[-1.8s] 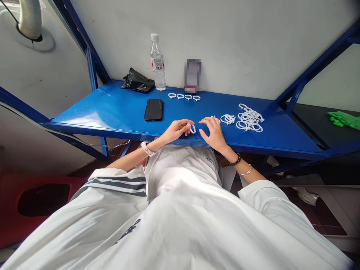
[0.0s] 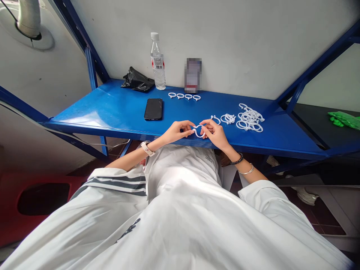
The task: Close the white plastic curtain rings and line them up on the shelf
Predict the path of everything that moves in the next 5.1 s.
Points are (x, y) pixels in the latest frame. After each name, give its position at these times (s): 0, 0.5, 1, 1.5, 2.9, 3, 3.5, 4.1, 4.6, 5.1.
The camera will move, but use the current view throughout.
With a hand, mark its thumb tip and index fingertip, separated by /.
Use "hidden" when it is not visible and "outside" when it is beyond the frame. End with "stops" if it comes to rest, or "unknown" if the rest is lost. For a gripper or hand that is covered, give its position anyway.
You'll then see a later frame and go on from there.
right hand: (201, 127)/(200, 126) (200, 127)/(199, 128) (195, 136)/(196, 126) (195, 135)/(198, 127) (197, 135)/(199, 129) (197, 135)/(199, 130) (197, 135)/(200, 130) (198, 132)/(198, 122) stops

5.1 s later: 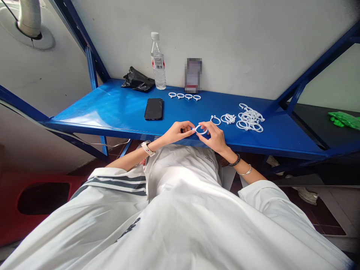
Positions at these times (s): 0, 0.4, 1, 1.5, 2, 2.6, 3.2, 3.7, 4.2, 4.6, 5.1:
left hand: (198, 131)/(195, 131) (199, 133)/(197, 131) (199, 133)/(196, 132) (198, 132)/(195, 133) (197, 131)/(194, 132) (198, 132)/(194, 131) (198, 134)/(193, 133) (199, 134)/(196, 134) (199, 134)/(195, 135) (199, 133)/(188, 138) (197, 133)/(193, 139)

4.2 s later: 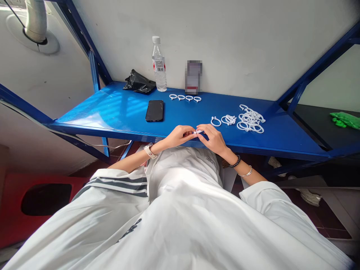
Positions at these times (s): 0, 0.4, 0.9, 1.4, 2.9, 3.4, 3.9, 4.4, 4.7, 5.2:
white plastic curtain ring: (198, 133) (198, 134) (197, 135) (198, 140) (197, 142) stops
left hand: (200, 135)/(196, 136) (199, 134)/(189, 139) (198, 134)/(194, 140) (199, 140)/(194, 143) (200, 145)/(194, 145) stops
right hand: (197, 134)/(195, 133) (199, 132)/(199, 134) (201, 133)/(199, 135) (200, 140)/(201, 145) (197, 145)/(201, 146) stops

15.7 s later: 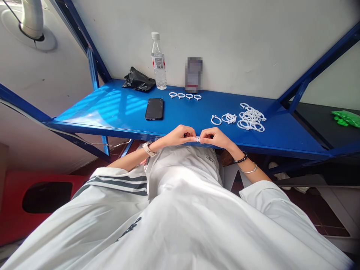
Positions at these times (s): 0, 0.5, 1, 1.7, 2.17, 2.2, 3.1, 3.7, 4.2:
white plastic curtain ring: (199, 139) (198, 138) (198, 138) (199, 135) (197, 134) (197, 134) (197, 134) (200, 131) (201, 130)
left hand: (200, 140)/(194, 141) (200, 140)/(195, 141) (201, 140)/(193, 142) (201, 137)/(192, 141) (200, 136)/(197, 135) (200, 136)/(197, 135) (201, 137)/(191, 138) (199, 133)/(193, 136) (198, 131)/(193, 134)
right hand: (198, 141)/(202, 144) (199, 139)/(202, 143) (198, 139)/(201, 142) (200, 136)/(200, 136) (200, 133)/(200, 136) (200, 133)/(200, 137) (197, 137)/(198, 140) (198, 135)/(196, 130) (199, 134)/(195, 125)

